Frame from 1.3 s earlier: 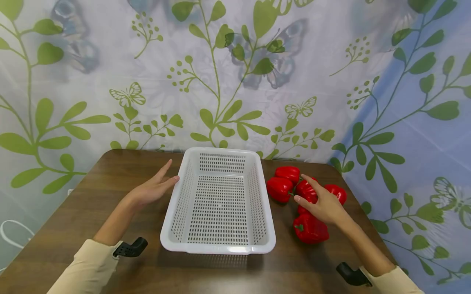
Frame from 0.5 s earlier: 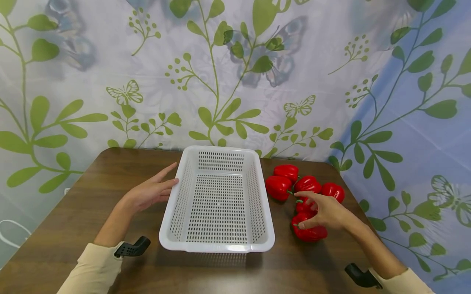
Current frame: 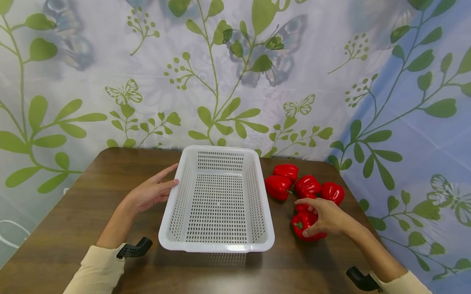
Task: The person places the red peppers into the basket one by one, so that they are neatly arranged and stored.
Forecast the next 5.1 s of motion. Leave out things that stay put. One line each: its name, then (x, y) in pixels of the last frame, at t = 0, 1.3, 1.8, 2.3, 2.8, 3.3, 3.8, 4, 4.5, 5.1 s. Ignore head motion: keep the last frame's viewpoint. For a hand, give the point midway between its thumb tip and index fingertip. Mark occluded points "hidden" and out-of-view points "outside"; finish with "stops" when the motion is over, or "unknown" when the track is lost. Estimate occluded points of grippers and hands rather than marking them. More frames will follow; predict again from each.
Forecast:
red bell pepper: (308, 227) (307, 218) (297, 196) (281, 175) (262, 161) (239, 153) (221, 154) (214, 156) (204, 161) (204, 167)
right hand: (303, 221) (307, 218) (298, 191) (286, 169) (267, 155) (245, 147) (226, 148) (220, 151) (210, 156) (209, 163)

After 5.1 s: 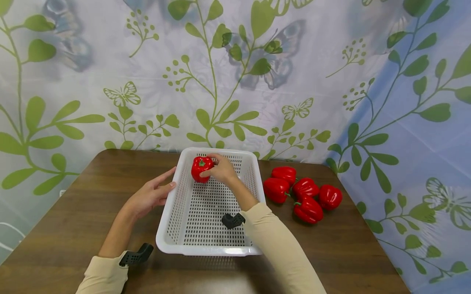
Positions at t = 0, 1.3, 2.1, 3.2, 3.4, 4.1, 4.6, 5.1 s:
right hand: (207, 165) (206, 169) (207, 167) (240, 153) (250, 155) (281, 171) (298, 186) (308, 199)

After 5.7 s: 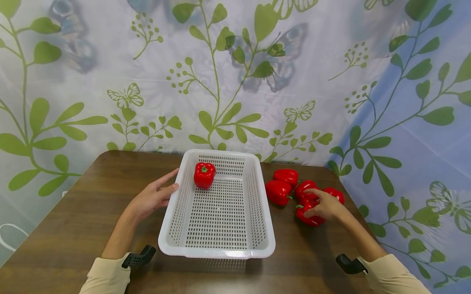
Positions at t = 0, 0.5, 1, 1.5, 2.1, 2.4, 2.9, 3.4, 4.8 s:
red bell pepper: (311, 213) (310, 212) (310, 210) (304, 199) (289, 182) (282, 175) (263, 168) (250, 163) (232, 177)
right hand: (309, 203) (308, 208) (308, 205) (302, 192) (291, 177) (283, 170) (267, 160) (253, 156) (235, 172)

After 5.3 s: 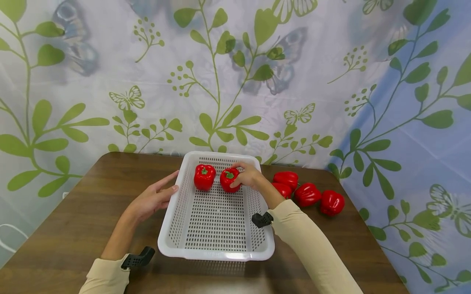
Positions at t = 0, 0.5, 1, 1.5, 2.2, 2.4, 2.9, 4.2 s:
right hand: (235, 177) (235, 177) (236, 176) (238, 168) (254, 160) (266, 159) (300, 167) (338, 186)

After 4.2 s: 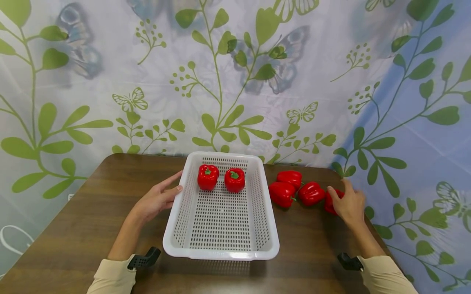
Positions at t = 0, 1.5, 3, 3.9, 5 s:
red bell pepper: (333, 202) (335, 202) (336, 192) (320, 177) (271, 166)
right hand: (342, 185) (342, 190) (339, 187) (322, 171) (274, 159)

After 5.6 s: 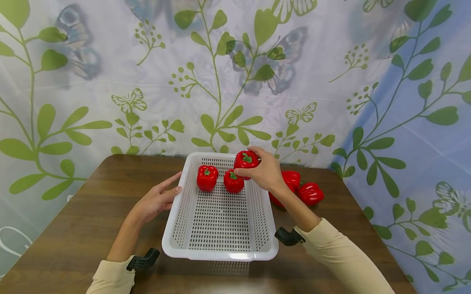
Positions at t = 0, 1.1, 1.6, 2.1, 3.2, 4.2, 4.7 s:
red bell pepper: (247, 164) (208, 185) (204, 194) (203, 201) (203, 205) (202, 198) (202, 198)
right hand: (246, 158) (206, 181) (201, 192) (201, 200) (207, 203) (205, 196) (205, 195)

